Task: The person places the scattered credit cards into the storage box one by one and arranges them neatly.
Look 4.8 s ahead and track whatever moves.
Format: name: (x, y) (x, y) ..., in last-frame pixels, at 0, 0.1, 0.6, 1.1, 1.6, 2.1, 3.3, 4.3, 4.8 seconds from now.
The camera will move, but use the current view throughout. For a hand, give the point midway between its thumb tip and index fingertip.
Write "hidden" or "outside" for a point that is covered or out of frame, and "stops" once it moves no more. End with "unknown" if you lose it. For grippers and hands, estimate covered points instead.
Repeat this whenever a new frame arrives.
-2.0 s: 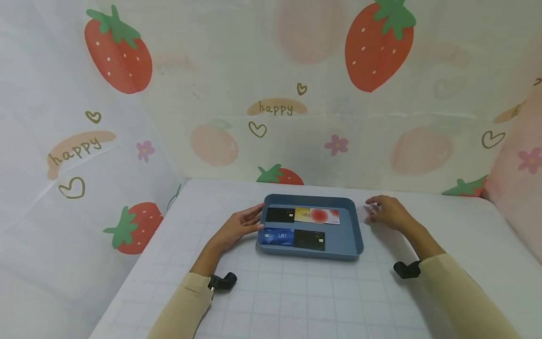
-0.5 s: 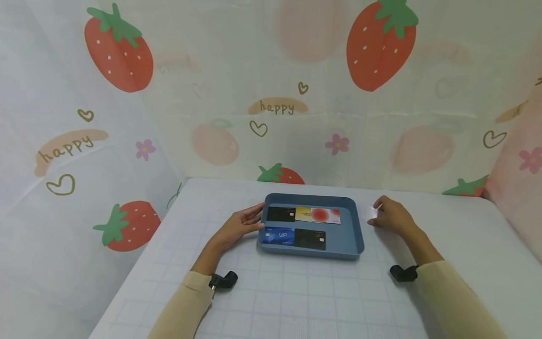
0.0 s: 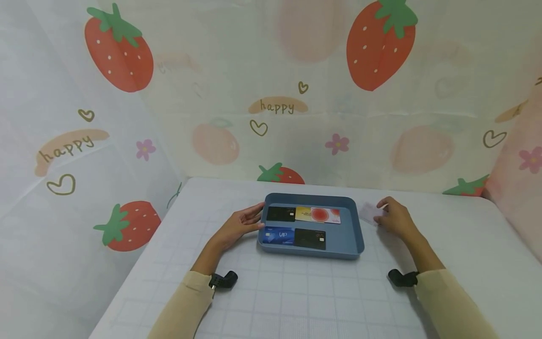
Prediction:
pale pink credit card: (372, 214) (373, 214) (378, 212) (380, 211) (378, 209) (369, 210) (349, 223) (332, 234) (329, 236)
right hand: (366, 210) (368, 209) (372, 205) (373, 202) (371, 199) (363, 199) (343, 211) (323, 223) (321, 224)

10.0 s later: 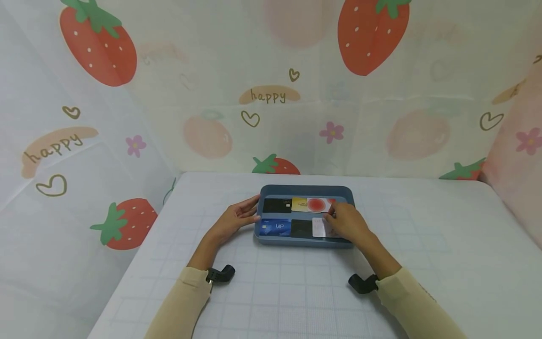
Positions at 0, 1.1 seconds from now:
right hand: (319, 214) (320, 225)

